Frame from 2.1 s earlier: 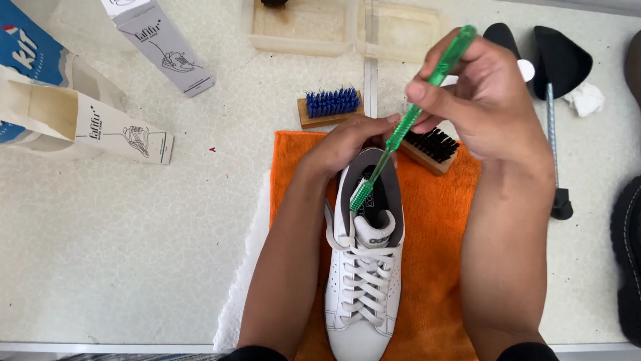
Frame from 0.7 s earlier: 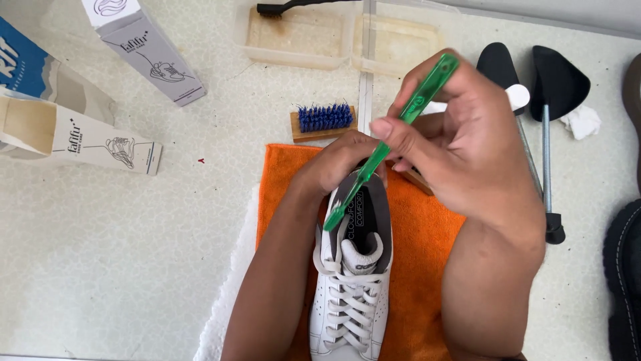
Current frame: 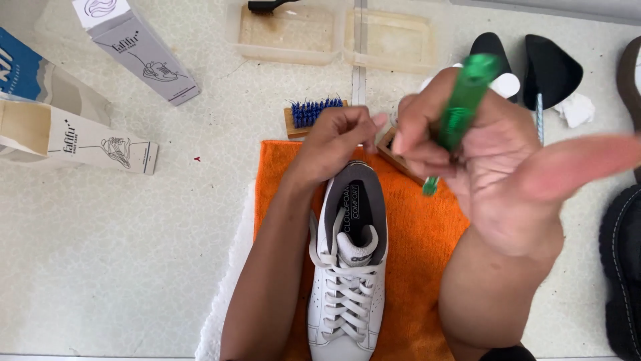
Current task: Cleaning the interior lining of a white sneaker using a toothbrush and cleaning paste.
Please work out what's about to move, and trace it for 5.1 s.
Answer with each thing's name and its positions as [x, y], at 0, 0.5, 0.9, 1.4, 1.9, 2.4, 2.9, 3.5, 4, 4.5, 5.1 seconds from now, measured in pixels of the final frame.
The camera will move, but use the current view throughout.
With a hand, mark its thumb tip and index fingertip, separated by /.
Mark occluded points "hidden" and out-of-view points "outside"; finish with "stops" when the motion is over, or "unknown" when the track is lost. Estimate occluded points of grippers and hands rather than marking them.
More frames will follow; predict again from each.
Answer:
green toothbrush: [456, 120] [410, 114] [470, 224] [452, 109] [559, 113] [488, 144] [405, 139] [410, 125] [472, 116] [413, 208] [398, 281]
white sneaker with grey lining: [348, 267] [348, 267] [348, 267] [348, 267] [348, 267] [348, 267] [350, 275] [358, 278] [348, 309] stops
left hand: [384, 119]/[366, 145] [456, 175]/[373, 205] [515, 281]/[459, 358] [551, 296]/[550, 146] [586, 273]/[597, 143] [335, 104]/[369, 103] [377, 142]/[393, 155] [377, 143]/[383, 165] [376, 130]/[379, 131] [387, 124]/[337, 188] [369, 174]/[326, 238]
right hand: [619, 157]/[404, 150] [364, 185]/[382, 138] [436, 248]/[384, 179] [478, 174]/[553, 130] [595, 178]/[481, 105] [519, 78]/[464, 110] [386, 109]/[394, 106] [397, 83]/[414, 84] [496, 65]/[483, 75] [344, 258]/[344, 181] [299, 311]/[303, 172]

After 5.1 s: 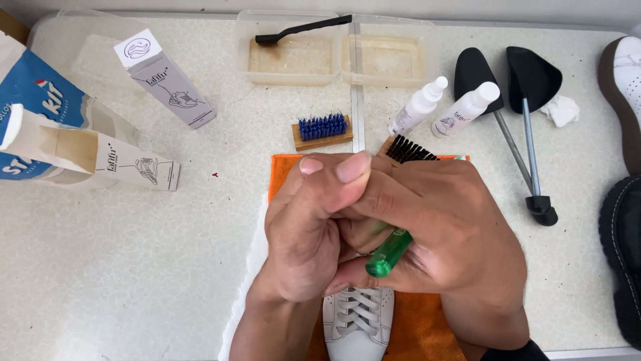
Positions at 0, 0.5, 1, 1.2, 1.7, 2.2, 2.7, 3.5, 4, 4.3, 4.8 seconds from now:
green toothbrush: [393, 248] [456, 301] [354, 231] [340, 234] [439, 166] [426, 142] [392, 156] [372, 127] [387, 137] [392, 136] [396, 147]
white sneaker with grey lining: [358, 311] [358, 311] [358, 311] [358, 311] [358, 311] [358, 311] [358, 311] [351, 264] [357, 263] stops
left hand: [362, 161]/[333, 216] [307, 116]/[327, 204] [337, 108]/[313, 157] [327, 107]/[303, 156] [264, 88]/[322, 157] [295, 102]/[301, 71] [310, 148]/[301, 130] [372, 145]/[389, 168] [377, 142]/[395, 152] [377, 145]/[383, 160] [374, 147]/[381, 157]
right hand: [314, 281]/[312, 166] [347, 296]/[396, 235] [311, 209]/[338, 203] [302, 204]/[334, 205] [405, 159]/[366, 150] [388, 164]/[374, 127] [366, 159]/[356, 143] [357, 104]/[369, 89] [375, 107]/[377, 87] [379, 108]/[382, 89] [380, 120]/[386, 116]

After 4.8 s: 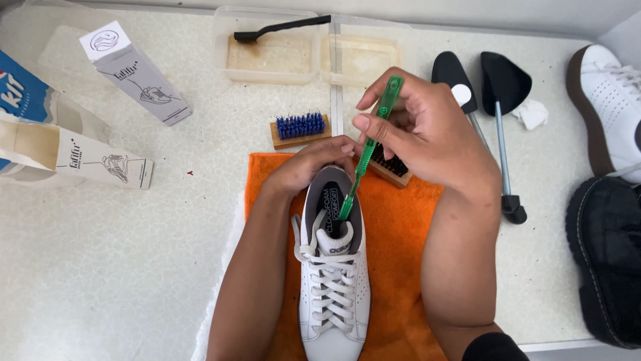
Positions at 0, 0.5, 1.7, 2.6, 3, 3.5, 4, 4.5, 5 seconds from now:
green toothbrush: [370, 146] [358, 151] [379, 108] [384, 124] [402, 152] [363, 174] [354, 195] [356, 182] [362, 177]
left hand: [353, 147]/[360, 157] [352, 148]/[360, 158] [344, 158]/[354, 155] [355, 157]/[358, 159] [354, 155]/[357, 157] [355, 147]/[355, 155] [334, 134]/[344, 155] [325, 139]/[339, 156] [351, 146]/[362, 158]
right hand: [354, 120]/[361, 116] [356, 123]/[353, 130] [404, 40]/[378, 67] [386, 105]/[395, 96] [411, 160]/[404, 128] [378, 184]/[369, 172] [375, 190]/[374, 207] [374, 183]/[372, 203] [383, 181]/[380, 208]

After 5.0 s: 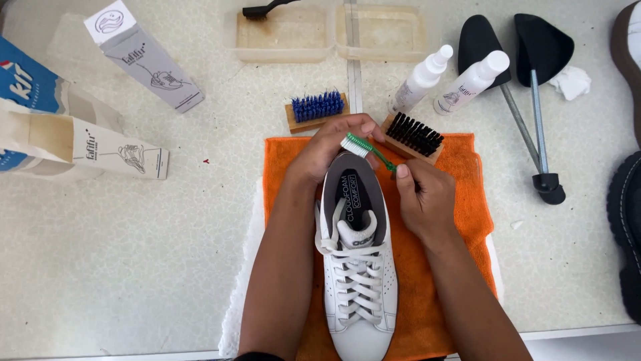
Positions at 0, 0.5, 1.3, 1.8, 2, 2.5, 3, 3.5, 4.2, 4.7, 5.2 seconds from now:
green toothbrush: [384, 160] [397, 165] [389, 160] [396, 160] [387, 168] [388, 168] [387, 167] [392, 170] [387, 163] [388, 166] [391, 168]
left hand: [373, 127]/[384, 139] [369, 126]/[384, 130] [360, 140]/[395, 137] [373, 124]/[390, 142] [371, 126]/[389, 138] [370, 126]/[387, 135] [371, 124]/[389, 133] [371, 125]/[391, 134] [375, 125]/[393, 134] stops
right hand: [407, 164]/[403, 192] [420, 166]/[417, 196] [393, 164]/[386, 153] [405, 169]/[395, 155] [398, 175]/[388, 158] [399, 175]/[389, 159] [399, 168]/[391, 157] [402, 172]/[392, 160] [405, 167]/[387, 169] [401, 163]/[386, 170] [400, 169]/[391, 169]

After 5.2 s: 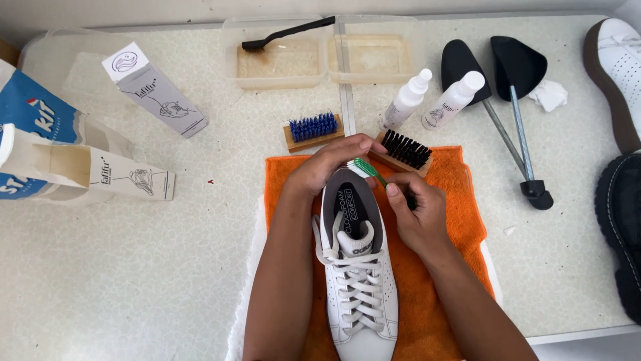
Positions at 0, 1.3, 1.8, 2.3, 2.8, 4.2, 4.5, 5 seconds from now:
green toothbrush: [384, 182] [376, 182] [398, 177] [382, 185] [387, 184] [380, 167] [379, 167] [394, 171]
right hand: [391, 182]/[384, 183] [394, 179]/[381, 190] [418, 176]/[411, 185] [401, 183]/[397, 176] [407, 179]/[398, 171] [396, 150]/[388, 167] [392, 151]/[387, 165] [402, 152]/[410, 166]

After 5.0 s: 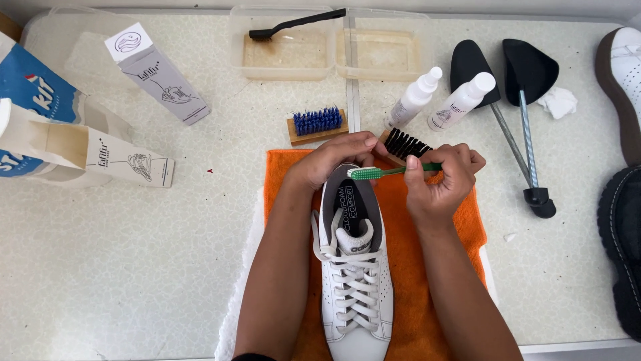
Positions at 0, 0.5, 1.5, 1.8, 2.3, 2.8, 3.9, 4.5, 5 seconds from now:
green toothbrush: [399, 170] [404, 159] [391, 159] [393, 162] [388, 166] [378, 170] [435, 113] [409, 121] [392, 173]
right hand: [409, 152]/[416, 167] [413, 144]/[422, 156] [405, 146]/[407, 160] [401, 149]/[408, 161] [397, 149]/[412, 164] [381, 149]/[406, 163] [439, 83]/[453, 80] [432, 144]/[427, 97] [402, 182]/[405, 166]

